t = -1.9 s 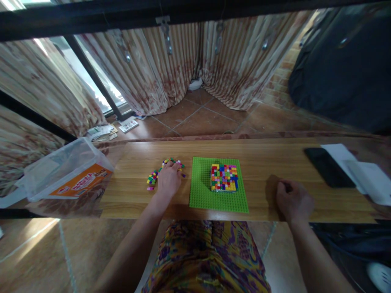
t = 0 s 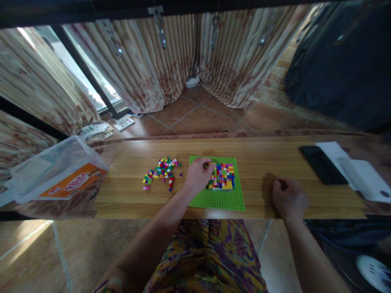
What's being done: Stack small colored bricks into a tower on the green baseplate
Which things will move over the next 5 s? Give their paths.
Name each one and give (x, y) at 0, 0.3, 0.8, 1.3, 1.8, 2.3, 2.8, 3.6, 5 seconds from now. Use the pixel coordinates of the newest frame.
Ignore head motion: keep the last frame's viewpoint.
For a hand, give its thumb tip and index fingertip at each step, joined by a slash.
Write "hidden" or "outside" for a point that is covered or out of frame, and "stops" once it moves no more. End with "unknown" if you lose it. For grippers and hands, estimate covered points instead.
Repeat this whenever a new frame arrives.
small red brick: (171, 186) (171, 186) (171, 186) (171, 186) (171, 187) (178, 177) (190, 180) (199, 171) (210, 167)
left hand: (214, 164)/(213, 164) (214, 165)/(214, 166) (193, 163)/(198, 162) (167, 186)/(171, 184) (171, 185)/(172, 187) (176, 179)/(181, 178) (190, 181)/(193, 179) (195, 173)/(200, 174) (212, 171)/(213, 162)

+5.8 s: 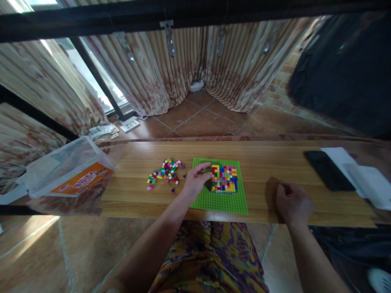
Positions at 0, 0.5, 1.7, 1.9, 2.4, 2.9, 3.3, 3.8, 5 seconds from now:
small white brick: (177, 182) (176, 182) (213, 171) (215, 170) (214, 171) (214, 171) (214, 172) hidden (213, 173)
left hand: (211, 175)/(212, 166) (172, 182)/(177, 183) (209, 176)/(216, 172) (210, 176)/(217, 169) (212, 176)/(220, 173) (210, 174)/(217, 164) (212, 172)/(211, 163) (215, 172)/(215, 167) (176, 179)/(178, 180)

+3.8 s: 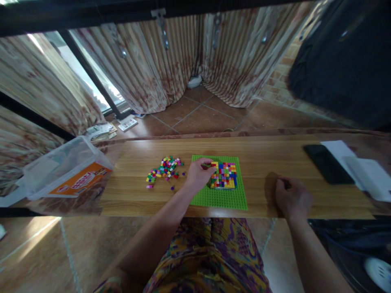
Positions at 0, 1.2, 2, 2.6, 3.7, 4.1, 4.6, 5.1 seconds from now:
small red brick: (176, 176) hidden (176, 175) (176, 175) (195, 172) (210, 170) (212, 170) (213, 172)
left hand: (214, 169)/(214, 163) (175, 177)/(177, 177) (175, 176)/(179, 175) (174, 177)/(179, 177) (194, 174)/(197, 170) (206, 172)/(211, 167) (210, 174)/(213, 169) (215, 175)/(212, 164)

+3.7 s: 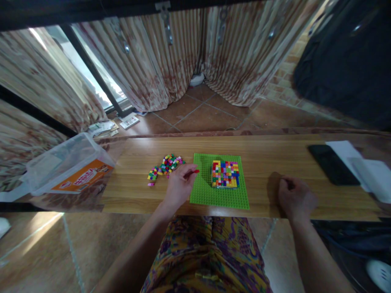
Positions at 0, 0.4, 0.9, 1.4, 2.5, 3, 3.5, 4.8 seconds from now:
small red brick: (197, 171) (212, 169) (214, 169) (215, 171) (215, 171) (215, 171) (215, 171) hidden
small purple brick: (185, 172) (185, 172) (185, 172) (185, 172) (185, 172) (185, 172) (199, 172) hidden
left hand: (195, 173)/(199, 169) (208, 171)/(213, 165) (212, 172)/(215, 167) (217, 173)/(214, 163) (181, 176)/(182, 173) (181, 177)/(184, 175) (198, 173)/(201, 175) (216, 171)/(220, 174)

